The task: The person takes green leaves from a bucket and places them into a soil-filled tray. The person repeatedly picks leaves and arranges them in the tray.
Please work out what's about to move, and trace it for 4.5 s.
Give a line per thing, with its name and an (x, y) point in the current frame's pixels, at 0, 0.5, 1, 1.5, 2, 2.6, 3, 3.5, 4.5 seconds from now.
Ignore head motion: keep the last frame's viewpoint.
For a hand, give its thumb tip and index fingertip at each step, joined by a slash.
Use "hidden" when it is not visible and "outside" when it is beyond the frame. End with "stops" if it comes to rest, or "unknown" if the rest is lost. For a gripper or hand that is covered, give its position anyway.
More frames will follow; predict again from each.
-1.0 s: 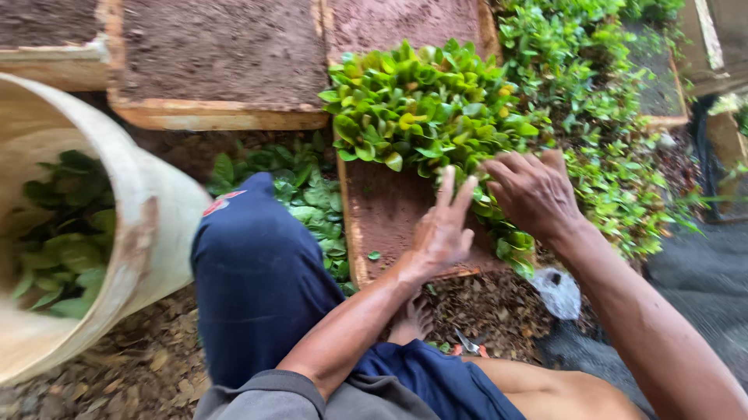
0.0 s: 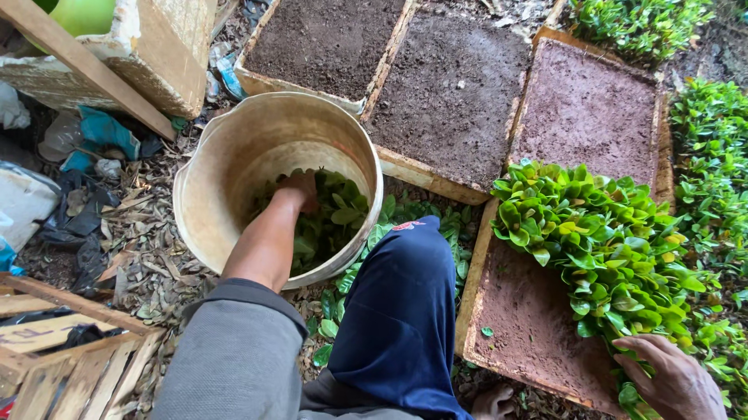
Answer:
green leafy cutting: hidden (312, 192) (296, 194) (368, 197) (473, 220) (510, 229) (511, 238) (488, 247) (690, 285)
left hand: (313, 205)/(311, 185) (283, 195)/(298, 184) (275, 202)/(293, 181) (297, 206)/(300, 155) (474, 199)/(483, 191) (511, 234)/(506, 227) (509, 244)/(514, 233) (499, 227)/(498, 217) (646, 255)/(647, 253)
right hand: (615, 363)/(617, 345) (593, 341)/(595, 325) (396, 247)/(392, 186) (403, 201)/(380, 186) (526, 277)/(501, 249) (556, 241)/(554, 234) (509, 250)/(498, 247) (499, 285)/(483, 279) (671, 288)/(690, 268)

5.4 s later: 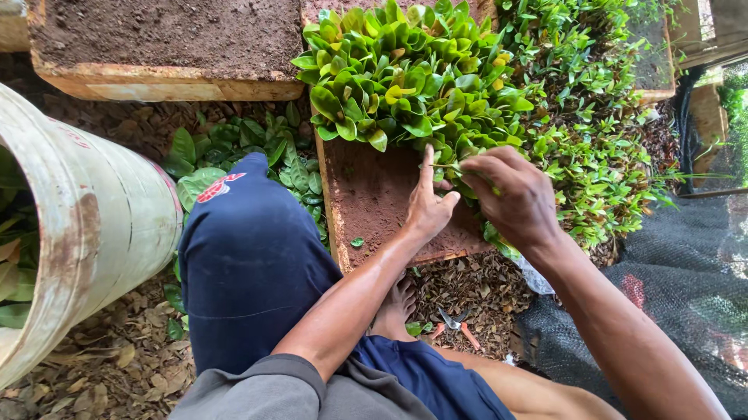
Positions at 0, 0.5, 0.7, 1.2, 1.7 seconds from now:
left hand: (454, 196)/(423, 143) (459, 194)/(435, 155) (459, 194)/(433, 154) (461, 200)/(433, 157) (466, 218)/(454, 187)
right hand: (464, 180)/(467, 167) (429, 146)/(426, 141) (427, 142)/(422, 140) (423, 141)/(423, 144) (425, 147)/(424, 150)

